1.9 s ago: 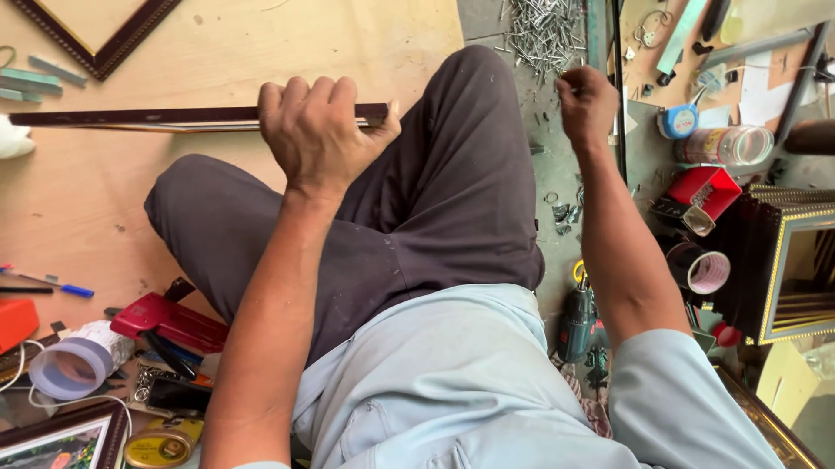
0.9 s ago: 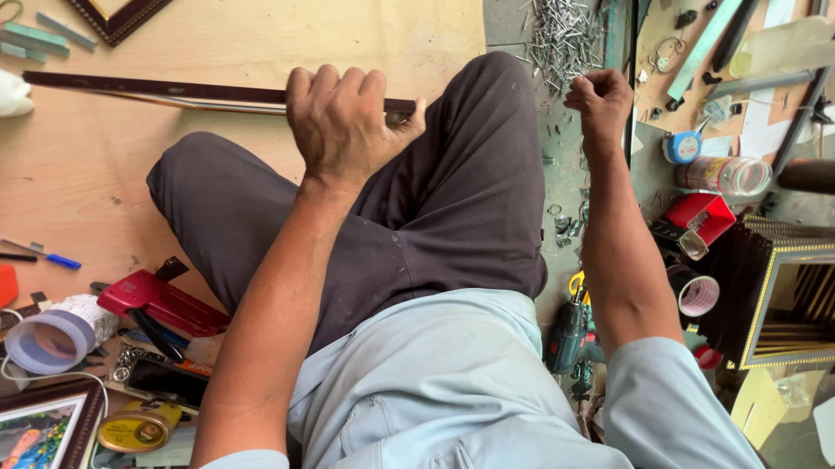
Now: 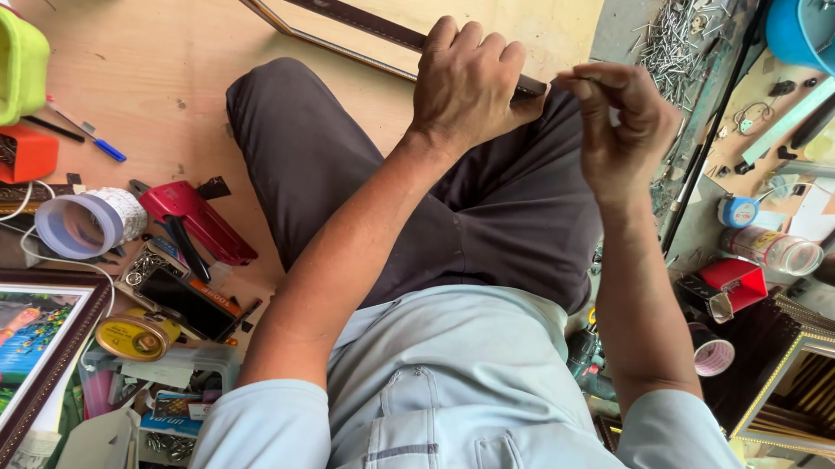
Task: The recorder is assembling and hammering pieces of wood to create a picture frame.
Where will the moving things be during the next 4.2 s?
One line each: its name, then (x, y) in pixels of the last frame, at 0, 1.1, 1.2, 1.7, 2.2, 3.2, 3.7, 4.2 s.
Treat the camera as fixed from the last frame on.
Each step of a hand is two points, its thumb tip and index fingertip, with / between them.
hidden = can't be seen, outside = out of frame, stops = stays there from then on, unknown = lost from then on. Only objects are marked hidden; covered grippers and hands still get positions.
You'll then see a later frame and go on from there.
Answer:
hammer with wooden handle: hidden hidden hidden hidden hidden (634, 139) (608, 130) (759, 193)
small steel nail: (555, 82) (533, 85) (531, 86) hidden hidden hidden hidden hidden
left hand: (541, 80)/(495, 79) (555, 89)/(497, 81) (548, 89)/(498, 80) (550, 103)/(496, 76) (543, 83)/(497, 70) (552, 85)/(498, 75) (545, 86)/(503, 75) unknown
right hand: (578, 77)/(580, 72) (543, 77)/(545, 79) (546, 82)/(546, 85) (521, 102)/(545, 32) (640, 158)/(674, 147) (676, 200)/(694, 165) (654, 216)/(636, 163) (637, 212)/(639, 184)

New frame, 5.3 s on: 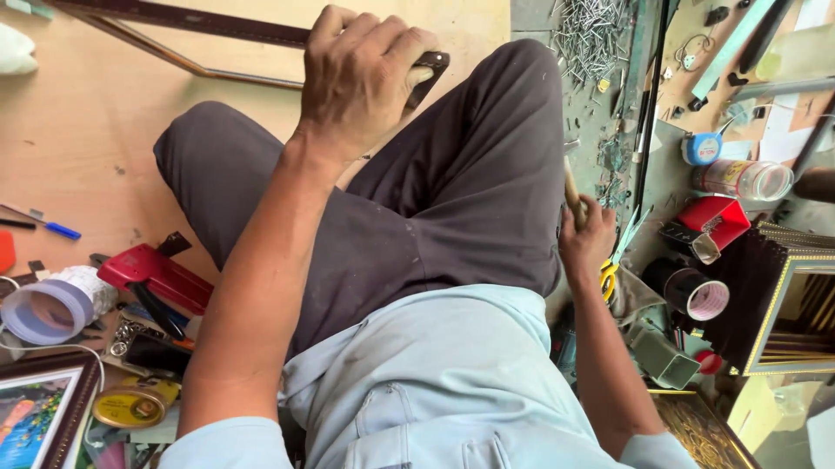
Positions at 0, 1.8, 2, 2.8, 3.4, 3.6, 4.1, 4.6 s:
dark brown wooden picture frame: (235, 36) (286, 47) (318, 50) (285, 48) (291, 54) (312, 50) stops
hammer with wooden handle: (573, 193) hidden hidden hidden hidden hidden (605, 228) (597, 194)
small steel nail: hidden hidden hidden (467, 67) (466, 73) (471, 74) (481, 75) (487, 78)
left hand: (416, 54)/(422, 46) (412, 84)/(415, 62) (434, 94)/(437, 73) (446, 71)/(445, 55) (442, 68)/(448, 54) (451, 71)/(453, 58) (480, 109)/(433, 65) (496, 111)/(429, 85)

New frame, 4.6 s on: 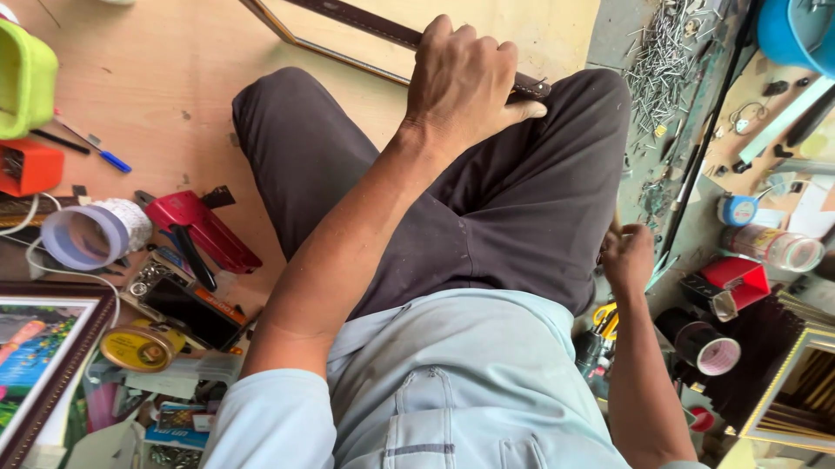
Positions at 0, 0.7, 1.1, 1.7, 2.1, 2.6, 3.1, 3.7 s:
dark brown wooden picture frame: (378, 33) (402, 52) (395, 55) (384, 52) (392, 40) (374, 13) outside outside
hammer with wooden handle: (614, 224) (648, 133) (621, 127) (587, 131) (677, 109) hidden hidden hidden
left hand: (543, 116)/(485, 79) (542, 91)/(490, 75) (546, 97)/(488, 80) (542, 91)/(480, 78) (544, 95)/(491, 74) outside outside outside
right hand: (612, 237)/(627, 231) (647, 182)/(644, 148) (639, 191)/(649, 166) (638, 191)/(634, 148) (668, 180)/(689, 144) (600, 243)/(620, 223) (577, 167)/(602, 150) (591, 148)/(613, 133)

